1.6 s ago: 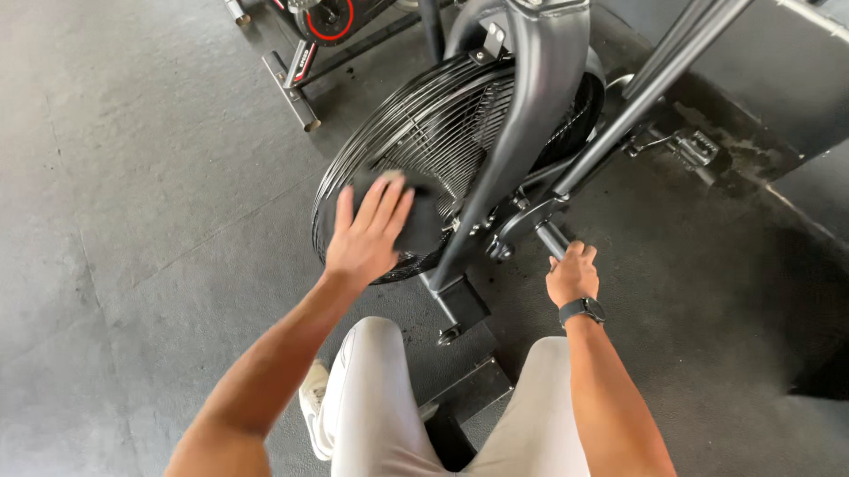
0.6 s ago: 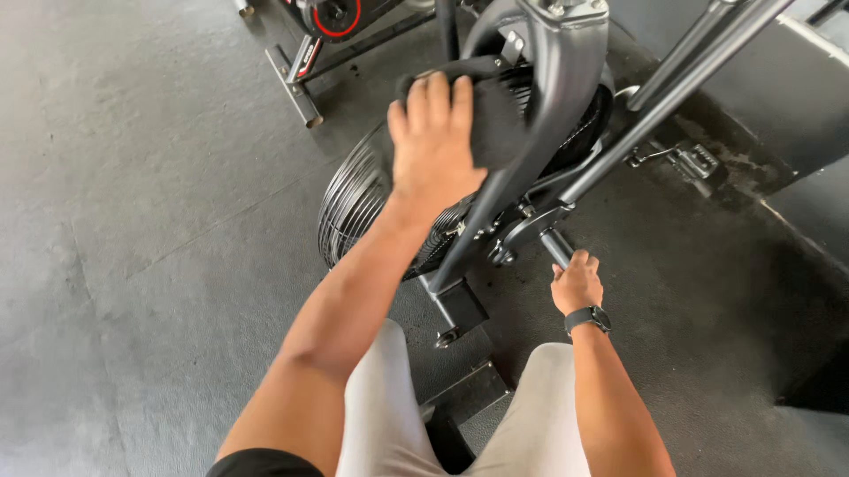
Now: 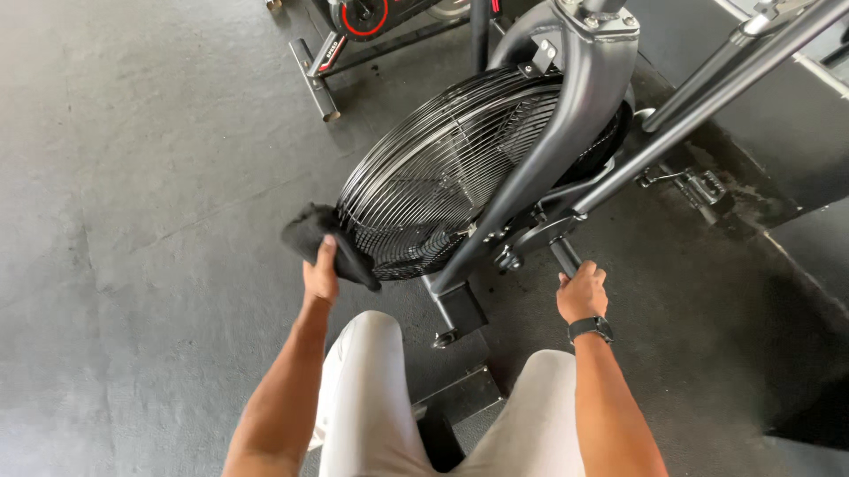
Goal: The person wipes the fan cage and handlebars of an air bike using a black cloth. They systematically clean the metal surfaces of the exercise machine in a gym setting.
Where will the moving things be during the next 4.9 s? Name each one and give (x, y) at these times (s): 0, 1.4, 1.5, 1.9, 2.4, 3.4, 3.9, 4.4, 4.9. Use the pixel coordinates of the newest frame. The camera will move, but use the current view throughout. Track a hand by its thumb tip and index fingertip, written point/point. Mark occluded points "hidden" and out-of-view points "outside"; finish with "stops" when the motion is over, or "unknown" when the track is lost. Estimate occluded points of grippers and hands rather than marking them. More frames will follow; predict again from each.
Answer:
black cloth: (329, 244) (450, 95) (472, 85) (331, 230) (421, 105) (486, 90) (327, 242) (533, 80) (341, 244)
left hand: (350, 236)/(335, 227) (485, 119)/(466, 97) (508, 101)/(482, 82) (340, 210)/(359, 215) (461, 103)/(443, 98) (529, 132)/(508, 74) (342, 233)/(356, 229) (538, 130)/(526, 63) (386, 244)/(371, 230)

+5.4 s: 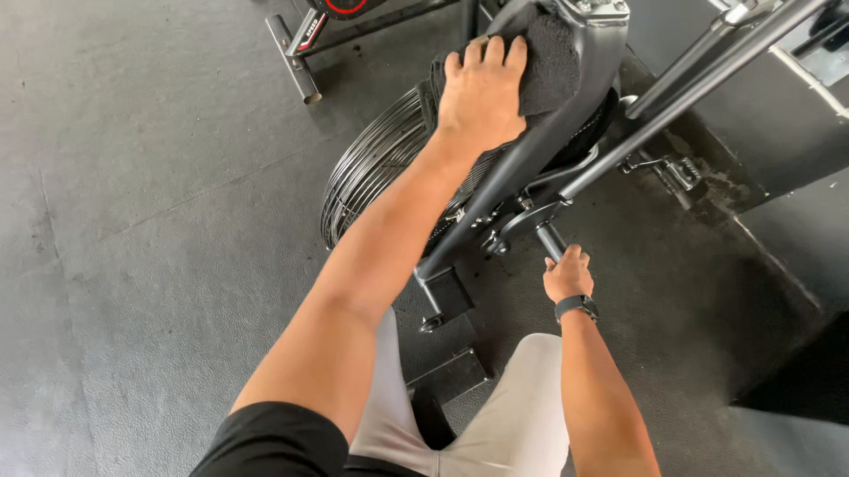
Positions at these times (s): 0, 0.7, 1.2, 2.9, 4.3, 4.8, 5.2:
black cloth: (520, 73) (486, 141) (430, 215) hidden (466, 229) (451, 237) (434, 251)
left hand: (522, 127)/(530, 29) (508, 159)/(531, 133) (437, 225)/(461, 207) unknown

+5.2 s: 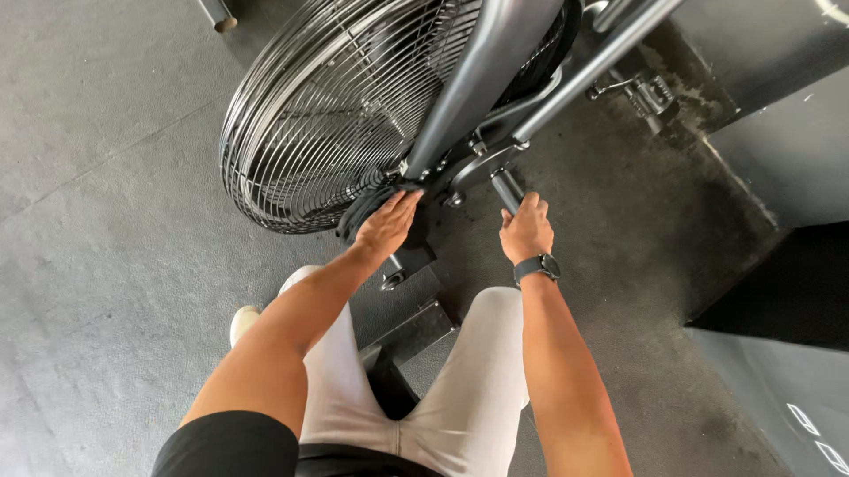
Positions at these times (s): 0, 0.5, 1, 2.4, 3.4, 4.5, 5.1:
black cloth: (375, 212) (393, 293) (387, 300) (434, 171) (513, 26) (392, 198) (374, 217)
left hand: (416, 226)/(428, 201) (415, 312)/(420, 268) (412, 311)/(420, 278) (442, 175)/(473, 148) (541, 66)/(588, 25) (436, 213)/(448, 199) (410, 235)/(426, 228)
right hand: (505, 214)/(525, 206) (442, 204)/(452, 191) (403, 181)/(436, 167) (499, 209)/(523, 206) (499, 208)/(528, 192) (502, 205)/(525, 200) (500, 208)/(523, 202)

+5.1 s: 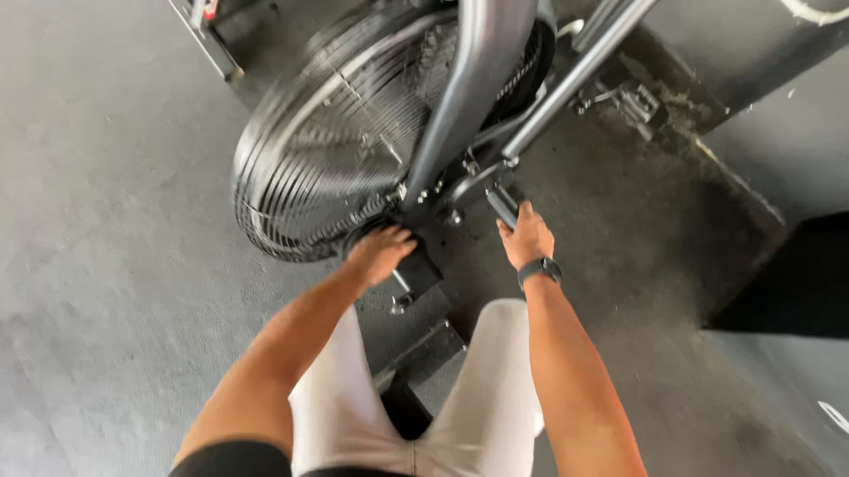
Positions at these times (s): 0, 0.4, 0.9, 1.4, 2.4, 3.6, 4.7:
black cloth: (377, 238) (431, 180) (512, 21) (474, 104) outside (505, 58) (460, 135)
left hand: (413, 253)/(428, 245) (441, 190)/(469, 159) (543, 39)/outside (526, 111)/(545, 88) outside (552, 63)/(583, 29) (499, 154)/(528, 118)

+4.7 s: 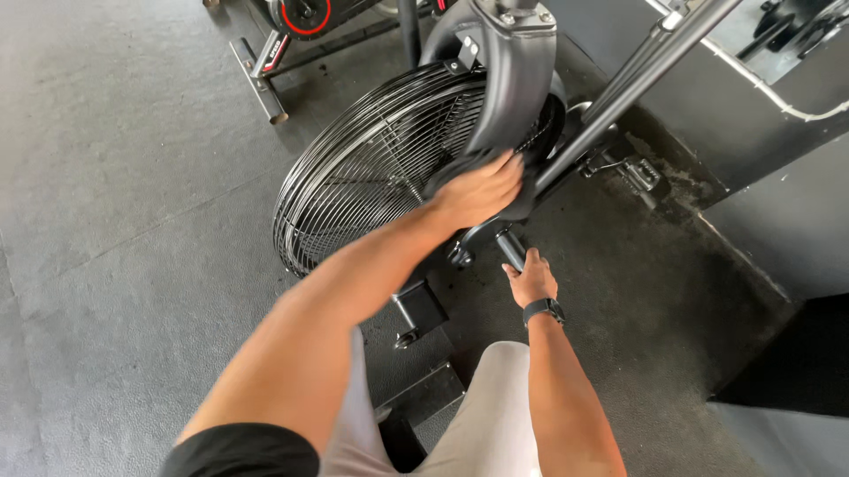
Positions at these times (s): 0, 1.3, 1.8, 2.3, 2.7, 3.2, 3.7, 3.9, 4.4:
black cloth: (483, 183) (472, 182) (531, 80) (401, 255) (403, 264) (385, 273) (461, 205) (470, 196) (514, 101)
left hand: (516, 202)/(544, 174) (505, 193)/(537, 168) (550, 95)/(583, 50) (435, 268)/(447, 256) (438, 295)/(448, 286) (427, 279)/(435, 275) (494, 219)/(517, 198) (501, 212)/(523, 197) (536, 113)/(581, 96)
right hand: (503, 265)/(524, 263) (506, 262)/(528, 262) (505, 263)/(526, 265) (505, 265)/(527, 260) (507, 264)/(527, 259) (508, 265)/(531, 258) (509, 265)/(533, 257) stops

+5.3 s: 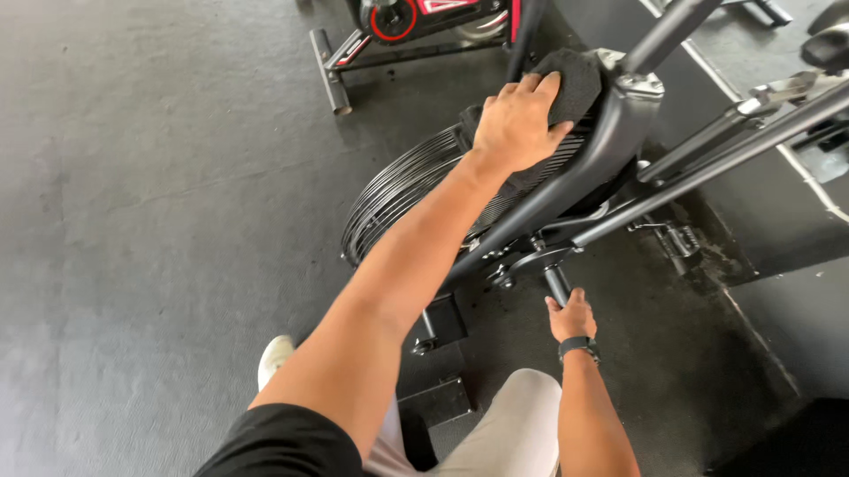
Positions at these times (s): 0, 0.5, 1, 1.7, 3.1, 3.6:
black cloth: (541, 106) (341, 211) (545, 108) (380, 167) (535, 94) (364, 178)
left hand: (579, 131)/(567, 66) (361, 199)/(342, 186) (574, 126)/(555, 76) (405, 163)/(367, 144) (563, 127)/(536, 68) (389, 171)/(350, 163)

